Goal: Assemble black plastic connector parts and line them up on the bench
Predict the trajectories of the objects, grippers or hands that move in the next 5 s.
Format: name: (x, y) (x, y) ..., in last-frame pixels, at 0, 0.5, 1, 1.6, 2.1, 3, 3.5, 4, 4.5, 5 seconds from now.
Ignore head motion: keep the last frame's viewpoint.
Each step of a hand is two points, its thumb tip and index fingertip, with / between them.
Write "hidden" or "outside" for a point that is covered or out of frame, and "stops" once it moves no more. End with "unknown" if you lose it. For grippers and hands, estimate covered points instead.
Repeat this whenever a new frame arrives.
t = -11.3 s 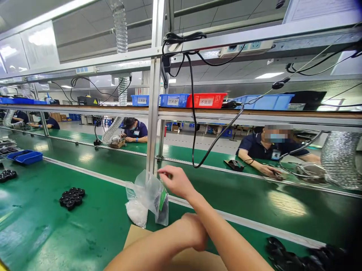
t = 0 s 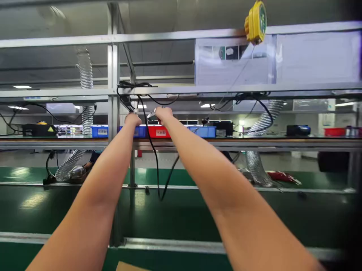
slotted metal fixture plate: hidden (174, 243) outside outside outside outside stops

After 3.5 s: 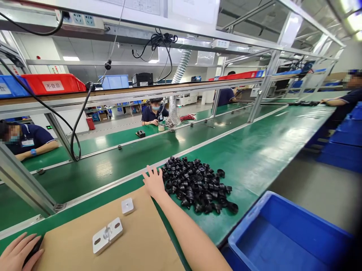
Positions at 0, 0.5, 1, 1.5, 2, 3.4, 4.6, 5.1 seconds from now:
black round connector body: hidden hidden (118, 264) (125, 237) (124, 247) (109, 229) (111, 231) (109, 228)
black connector cap: hidden hidden (145, 183) (142, 193) (139, 206) (114, 224) (117, 227) (113, 225)
right hand: (146, 179)/(146, 173) (158, 177)/(158, 173) (142, 182)/(142, 181) (143, 187)/(138, 190) (141, 207)/(134, 205) (118, 232)/(108, 218) (120, 224)/(117, 224) (124, 225)/(107, 224)

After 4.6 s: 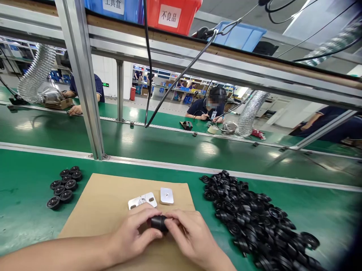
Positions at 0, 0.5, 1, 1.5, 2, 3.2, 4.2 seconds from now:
slotted metal fixture plate: (142, 202) (142, 202) (142, 202) (147, 202) (149, 208) (162, 236) (162, 236)
black round connector body: (157, 222) (154, 216) (157, 214) (164, 203) (170, 174) stops
black connector cap: (165, 224) (164, 220) (166, 212) (173, 200) (172, 171) (168, 171) (168, 171)
black round connector body: hidden hidden hidden hidden hidden (56, 202) (163, 196)
left hand: (159, 233)/(164, 216) (158, 227)/(159, 212) (156, 222)/(157, 211) (153, 224)/(155, 198) (146, 219)/(161, 200) (60, 205)/(55, 192) (169, 201)/(167, 194)
right hand: (171, 223)/(166, 220) (174, 228)/(161, 218) (167, 211)/(163, 210) (173, 203)/(169, 197) (171, 175)/(170, 166) (200, 186)/(201, 192) (191, 193)/(185, 181)

